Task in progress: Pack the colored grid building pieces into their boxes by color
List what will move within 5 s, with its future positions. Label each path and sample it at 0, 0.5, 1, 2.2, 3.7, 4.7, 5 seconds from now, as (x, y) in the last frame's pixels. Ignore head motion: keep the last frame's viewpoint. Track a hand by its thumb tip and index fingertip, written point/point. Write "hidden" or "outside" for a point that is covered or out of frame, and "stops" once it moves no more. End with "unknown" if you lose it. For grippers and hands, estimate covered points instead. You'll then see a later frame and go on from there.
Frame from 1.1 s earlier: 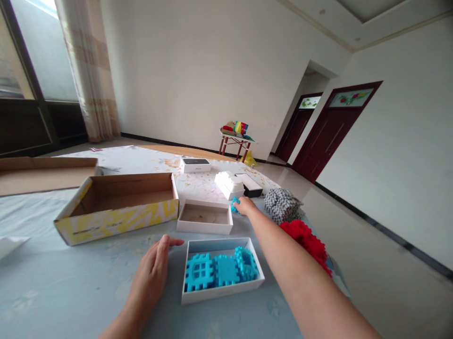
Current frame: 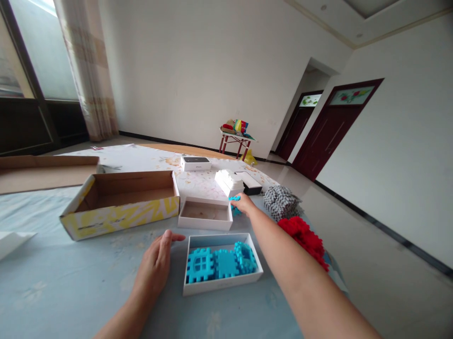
small blue grid piece: (235, 199) (247, 201) (214, 239) (214, 242) (214, 242) hidden hidden
small blue grid piece: (236, 210) (236, 210) hidden hidden hidden (210, 239) (214, 243)
right hand: (231, 203)/(233, 202) (243, 207)/(244, 200) (217, 251)/(208, 235) (225, 238)/(220, 233) (228, 235)/(225, 231) (223, 233)/(220, 232) (215, 236)/(207, 237)

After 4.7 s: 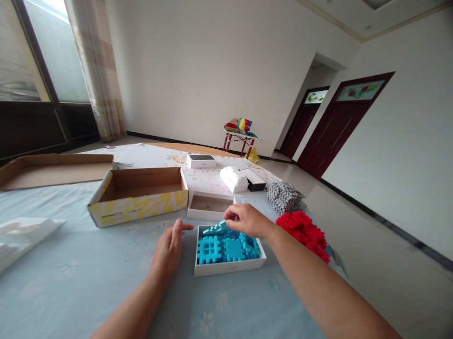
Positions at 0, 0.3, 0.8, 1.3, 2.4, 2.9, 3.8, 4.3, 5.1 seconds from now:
small blue grid piece: hidden hidden hidden hidden hidden hidden (223, 234) (222, 235) (237, 215)
small blue grid piece: (217, 228) (220, 232) (225, 235) (225, 235) (225, 235) (225, 235) hidden hidden hidden
left hand: (182, 222)/(192, 230) (182, 222)/(192, 229) (183, 223)/(193, 228) (184, 223)/(192, 229) (184, 222)/(192, 229) (183, 223)/(192, 229) (186, 223)/(194, 229) (200, 231)/(199, 229) (206, 238)/(210, 235)
right hand: (229, 222)/(226, 222) (222, 224)/(214, 225) (234, 236)/(229, 232) (228, 223)/(222, 220) (252, 241)/(246, 236) (254, 236)/(246, 234) (222, 237)/(219, 234) (220, 238)/(216, 236) (248, 218)/(242, 215)

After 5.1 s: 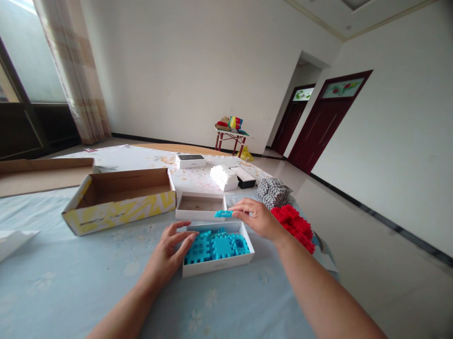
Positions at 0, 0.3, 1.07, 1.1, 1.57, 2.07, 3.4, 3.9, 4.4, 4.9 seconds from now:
white molded tray insert: (12, 242) (12, 242) (12, 242) (12, 242) (12, 242) (12, 242) hidden hidden (199, 241) (240, 236)
small blue grid piece: (224, 214) (230, 226) (231, 233) (231, 233) hidden hidden hidden hidden hidden hidden
left hand: (193, 239)/(199, 235) (195, 239)/(198, 237) (196, 238)/(198, 237) (196, 237)/(198, 237) (198, 237)/(200, 236) (185, 229)/(187, 222) unknown
right hand: (234, 216)/(228, 213) (238, 225)/(232, 225) (240, 235)/(234, 233) (240, 234)/(234, 232) (236, 234)/(233, 235) (208, 235)/(206, 235) (257, 221)/(251, 218) (256, 220)/(250, 218) (257, 219)/(251, 216) (255, 222)/(248, 214)

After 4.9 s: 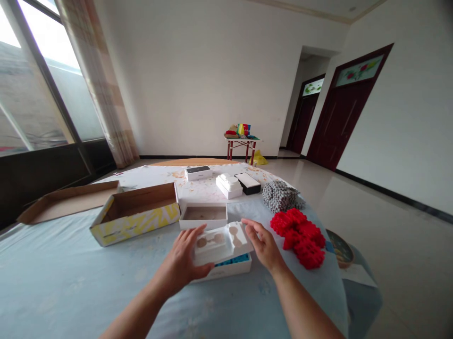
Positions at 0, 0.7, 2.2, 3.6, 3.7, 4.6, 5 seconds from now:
white molded tray insert: (222, 244) (214, 249) (213, 250) (215, 256) (215, 255) (211, 249) (214, 248)
left hand: (207, 262)/(207, 228) (186, 239)/(191, 231) (200, 267)/(199, 243) (201, 268)/(200, 233) (202, 267)/(200, 234) (196, 272)/(196, 233) (196, 267)/(196, 233)
right hand: (248, 230)/(243, 222) (237, 240)/(236, 233) (234, 255)/(232, 236) (206, 233)/(204, 223) (212, 243)/(209, 226) (226, 248)/(220, 225) (238, 235)/(240, 223)

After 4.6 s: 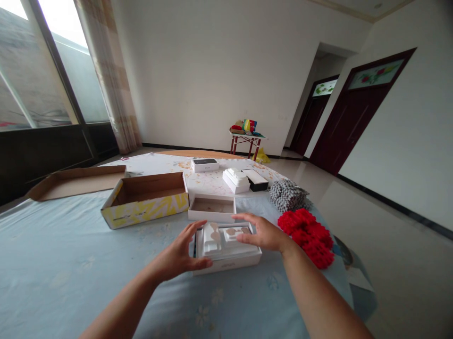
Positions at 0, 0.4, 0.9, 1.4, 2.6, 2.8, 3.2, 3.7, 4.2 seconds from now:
white box of blue grid pieces: (226, 252) (226, 252) (227, 252) (225, 252) (235, 184) (219, 175) (213, 179) (217, 182) (218, 183)
white molded tray insert: (226, 240) (227, 239) (225, 238) (225, 239) (239, 174) (225, 167) (217, 174) (219, 178) (219, 178)
left hand: (209, 261)/(208, 223) (208, 257)/(207, 223) (204, 252)/(206, 225) (204, 254)/(204, 229) (191, 228)/(194, 220) stops
right hand: (239, 240)/(233, 218) (250, 229)/(250, 217) (253, 266)/(250, 215) (254, 270)/(241, 219) (248, 196)/(255, 172) (228, 180)/(238, 164) (213, 183)/(223, 172) (215, 187)/(226, 178) (221, 180)/(222, 176)

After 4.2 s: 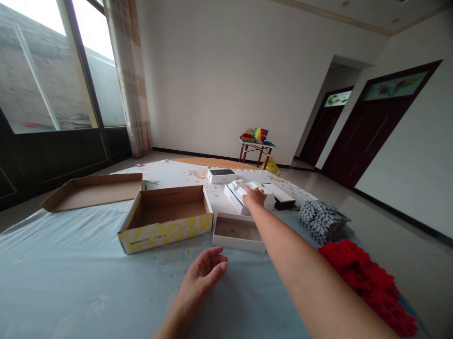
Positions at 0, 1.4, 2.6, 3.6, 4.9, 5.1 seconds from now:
left hand: (228, 262)/(224, 251) (220, 253)/(222, 248) (205, 241)/(198, 228) (190, 242)/(182, 227) (189, 240)/(188, 230) (190, 240)/(190, 231)
right hand: (245, 195)/(245, 190) (248, 232)/(246, 227) (254, 243)/(247, 236) (282, 211)/(281, 203) (264, 225)/(263, 219) (258, 239)/(259, 227)

